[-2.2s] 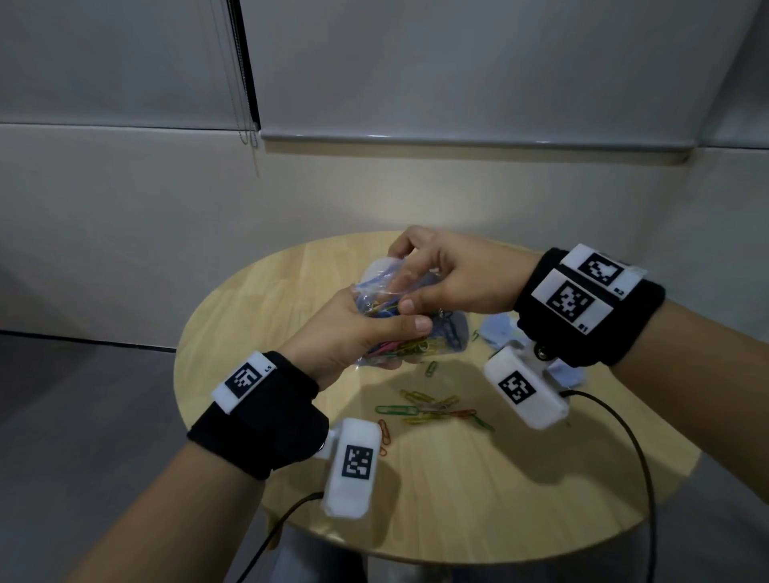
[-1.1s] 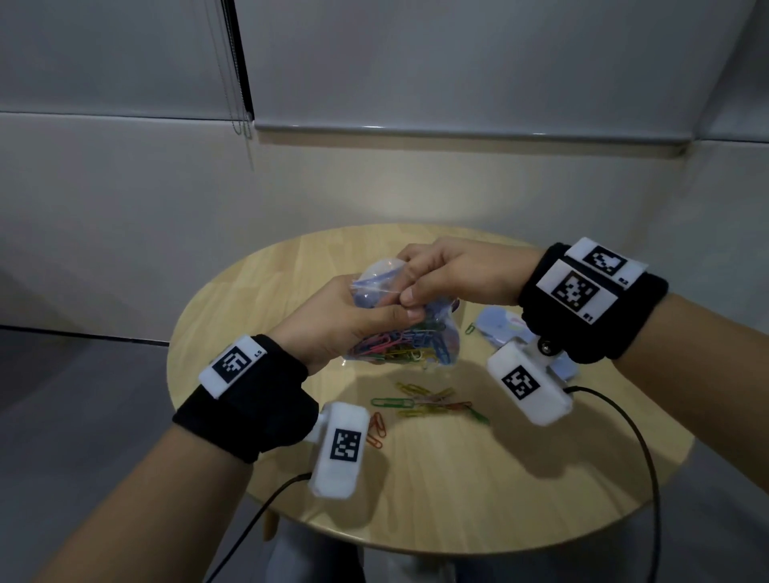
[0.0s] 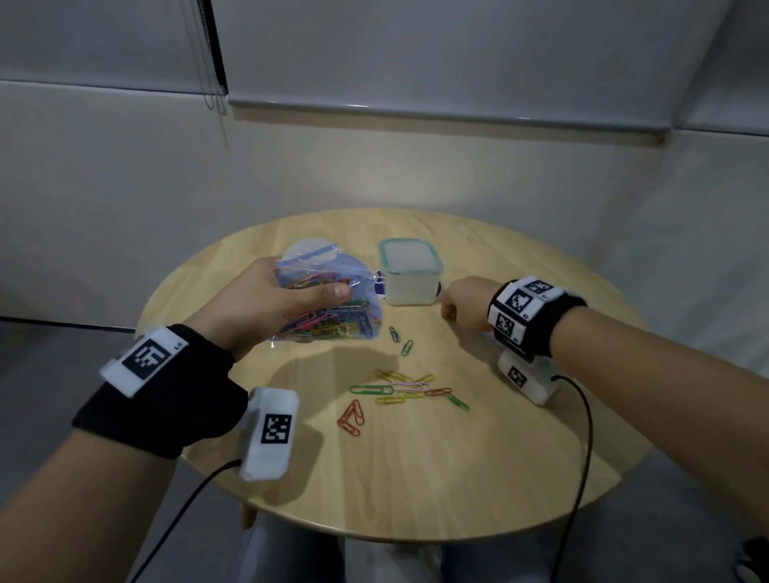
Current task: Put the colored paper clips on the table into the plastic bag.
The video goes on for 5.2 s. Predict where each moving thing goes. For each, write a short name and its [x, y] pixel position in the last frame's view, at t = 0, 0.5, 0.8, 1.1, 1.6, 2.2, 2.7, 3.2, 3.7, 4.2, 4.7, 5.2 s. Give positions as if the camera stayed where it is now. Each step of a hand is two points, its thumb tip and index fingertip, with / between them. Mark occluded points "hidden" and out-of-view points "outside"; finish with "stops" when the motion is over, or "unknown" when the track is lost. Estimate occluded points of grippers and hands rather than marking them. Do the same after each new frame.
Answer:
clear blue plastic bag of paper clips: [327, 297] [319, 298] [325, 294] [323, 300] [323, 293] [309, 291] [324, 317] [343, 314] [383, 318] [384, 318] [312, 291] [309, 297]
bunch of green and yellow paper clips: [390, 387] [390, 387] [390, 387] [390, 387] [390, 387] [390, 387] [390, 387] [390, 387] [390, 387] [390, 387] [390, 387] [370, 381]
small bunch of red and green paper clips: [447, 396] [447, 396] [447, 396] [447, 396] [447, 396] [447, 396] [439, 389] [426, 355] [366, 258] hidden hidden hidden
left hand: [347, 288]/[353, 276] [340, 290]/[344, 278] [347, 286]/[349, 273] [346, 291]/[348, 280] [351, 291]/[348, 271] [334, 289]/[333, 276] [350, 329]/[352, 308] [362, 335]/[366, 309] [397, 335]/[405, 302] [400, 331]/[406, 302] [333, 292]/[339, 275] [334, 301]/[333, 280]
right hand: [461, 318]/[457, 326] [487, 318]/[480, 321] [473, 310]/[469, 311] [480, 328]/[489, 316] [471, 299]/[478, 310] [404, 344]/[384, 341] [447, 404]/[423, 374] [436, 352]/[428, 351] [376, 273]/[371, 263] [374, 280]/[367, 271] [406, 375]/[404, 342] [389, 386]/[384, 375]

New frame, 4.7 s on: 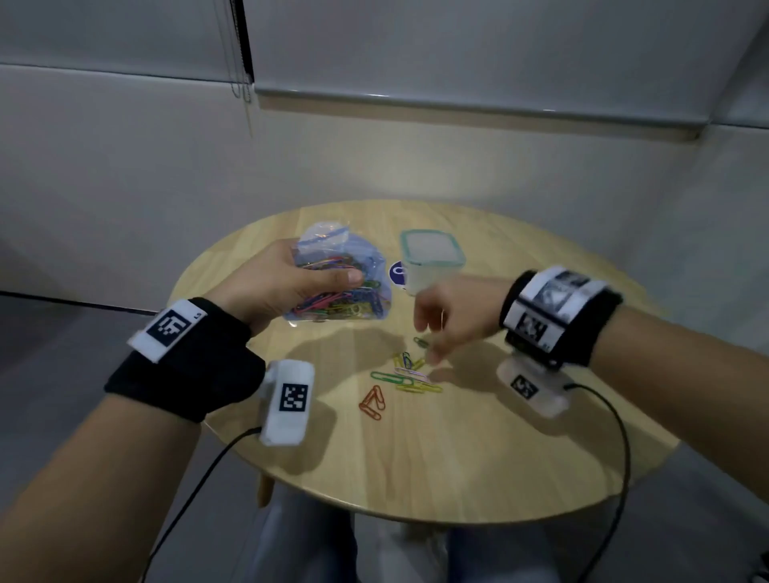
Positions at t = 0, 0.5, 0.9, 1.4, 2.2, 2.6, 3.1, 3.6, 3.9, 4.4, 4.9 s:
clear blue plastic bag of paper clips: [339, 276] [336, 282] [364, 299] [399, 306] [399, 294] [390, 290] [327, 283] [322, 289] [299, 277] [275, 283] [360, 289]
bunch of green and yellow paper clips: [406, 375] [391, 368] [430, 258] [397, 245] hidden hidden hidden hidden hidden hidden hidden
bunch of yellow paper clips: hidden hidden [433, 383] [433, 383] [433, 383] [433, 383] [433, 383] [414, 387] [400, 359] [373, 303] [337, 231]
yellow paper clip: hidden hidden [350, 352] [350, 352] [350, 352] [350, 352] [350, 352] [350, 352] [350, 352] [348, 353] [332, 230]
left hand: [359, 278]/[365, 262] [361, 287]/[360, 267] [386, 313]/[390, 288] [413, 316]/[422, 289] [408, 290]/[421, 272] [404, 276]/[416, 256] [351, 283]/[356, 255] [338, 285]/[348, 264] [323, 275]/[327, 254] [295, 281]/[300, 258] [373, 293]/[378, 267]
right hand: [427, 364]/[426, 331] [409, 374]/[404, 363] [441, 276]/[439, 269] [408, 267]/[407, 253] [405, 255]/[386, 254] [406, 255]/[406, 257] [439, 392]/[430, 367] [429, 385]/[419, 379] [367, 345]/[347, 342] [358, 350]/[361, 345] [353, 245]/[343, 226]

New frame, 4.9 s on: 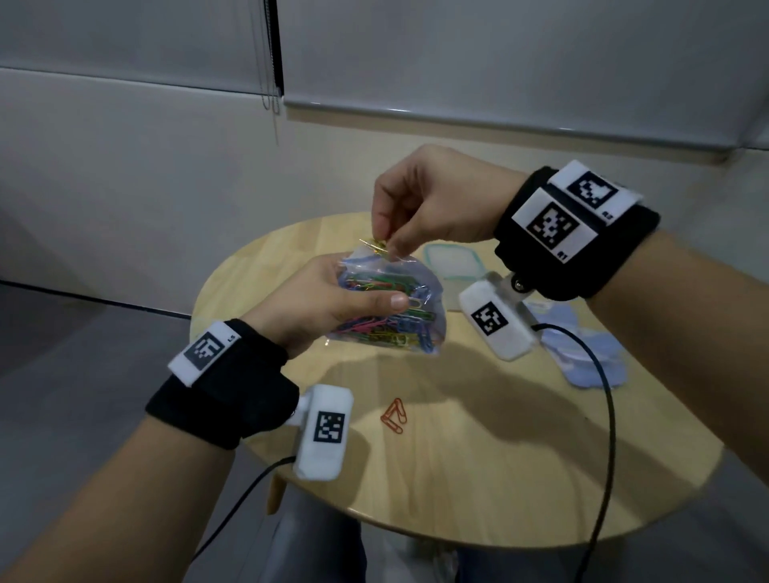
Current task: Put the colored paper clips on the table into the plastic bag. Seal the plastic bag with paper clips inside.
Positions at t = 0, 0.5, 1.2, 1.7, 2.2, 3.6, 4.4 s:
clear blue plastic bag of paper clips: [389, 302] [366, 314] [348, 305] [364, 305] [396, 311] [364, 301] [407, 294]
bunch of red paper clips: [395, 415] [395, 415] [393, 424] [433, 278] [395, 261] hidden hidden
red paper clip: hidden hidden hidden [430, 404] [430, 404] [417, 405] [405, 230]
left hand: [403, 307]/[408, 281] [390, 314]/[385, 289] [362, 292]/[368, 271] [376, 292]/[385, 270] [405, 300]/[410, 281] [379, 309]/[383, 284] [421, 305]/[425, 280]
right hand: [385, 259]/[377, 240] [429, 318]/[417, 304] [402, 420]/[386, 417] [431, 283]/[435, 288] [393, 240]/[381, 250] [425, 412]/[428, 405] [416, 211]/[396, 221]

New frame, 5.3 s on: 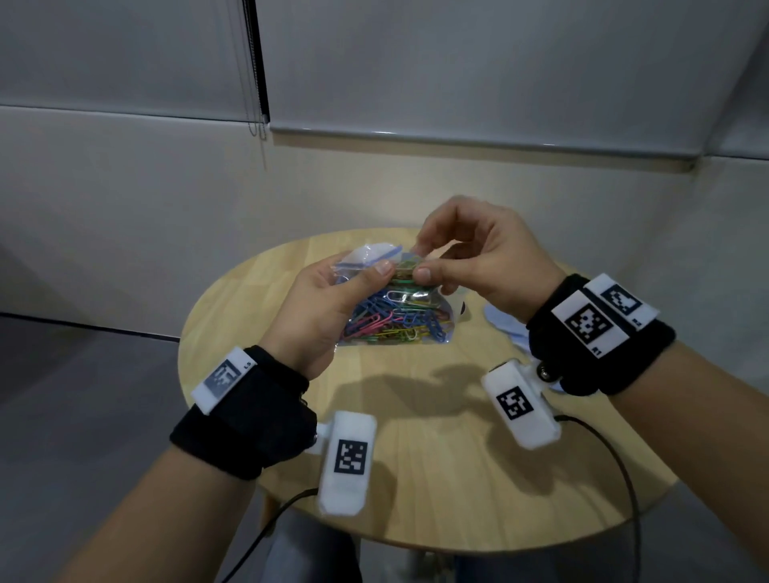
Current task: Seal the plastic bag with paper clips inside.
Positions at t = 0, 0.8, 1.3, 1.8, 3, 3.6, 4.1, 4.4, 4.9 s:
clear blue plastic bag of paper clips: [394, 299] [400, 312] [396, 315] [394, 308] [397, 318] [404, 307] [418, 303] stops
left hand: [387, 267]/[397, 257] [401, 287]/[413, 283] [410, 297]/[411, 288] [398, 280]/[403, 270] [414, 307]/[414, 290] [397, 271]/[410, 268] [415, 271]/[426, 263] [408, 271]/[420, 268] [403, 272]/[420, 272]
right hand: [413, 276]/[422, 246] [418, 281]/[405, 262] [410, 265]/[399, 226] [401, 250]/[408, 235] [402, 278]/[401, 263] [427, 299]/[416, 276] [421, 285]/[424, 286] [425, 290]/[427, 268] [423, 286]/[423, 288]

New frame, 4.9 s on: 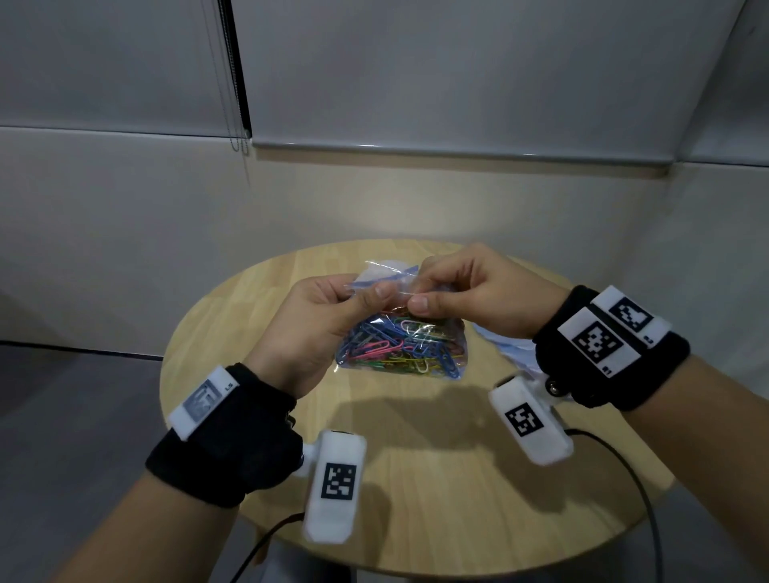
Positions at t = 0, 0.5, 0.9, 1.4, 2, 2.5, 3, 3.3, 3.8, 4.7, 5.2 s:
clear blue plastic bag of paper clips: [401, 325] [402, 318] [405, 330] [403, 356] [419, 369] [431, 355] [423, 362] [423, 360] [421, 365] [433, 375] [418, 359]
left hand: [387, 292]/[404, 289] [385, 280]/[392, 285] [386, 297]/[386, 299] [415, 313]/[404, 319] [394, 330]/[391, 334] [385, 331]/[385, 342] [387, 318]/[386, 328] [388, 317]/[383, 328] [408, 322]/[397, 337] [416, 334]/[400, 346] [394, 311]/[381, 329]
right hand: [407, 306]/[407, 308] [418, 300]/[428, 288] [425, 298]/[432, 310] [413, 317]/[423, 328] [429, 325]/[434, 335] [449, 316]/[456, 326] [413, 323]/[439, 332] [416, 321]/[434, 331] [398, 323]/[410, 331] [423, 339]/[448, 348] [443, 336]/[464, 349]

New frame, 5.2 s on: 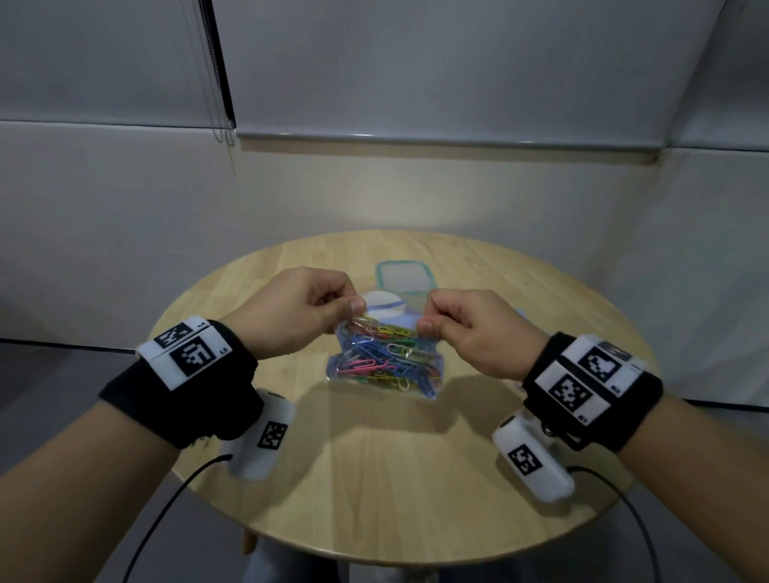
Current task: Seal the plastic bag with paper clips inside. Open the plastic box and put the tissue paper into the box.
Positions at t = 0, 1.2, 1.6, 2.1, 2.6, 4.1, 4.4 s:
clear blue plastic bag of paper clips: [386, 349] hidden hidden [320, 345] stops
translucent plastic box: [412, 299] [395, 368] [400, 387] [426, 382] [422, 344] stops
clear box lid with teal rim: [405, 276] [393, 333] [399, 350] [388, 339] [410, 315] [344, 431] [359, 431]
blue penguin tissue pack: [490, 318] [490, 318] [490, 318] [490, 318] [490, 318] [526, 327] [428, 298]
left hand: [367, 301]/[353, 320] [375, 334]/[369, 350] [381, 345]/[354, 357] [375, 380]/[387, 354] [365, 314]/[398, 297] [317, 375]/[310, 364] [422, 276]/[416, 257]
right hand: [416, 325]/[437, 338] [417, 343]/[419, 348] [418, 355]/[426, 357] [416, 353]/[424, 358] [470, 291]/[488, 314] [554, 303]/[547, 304] [454, 289]/[437, 274]

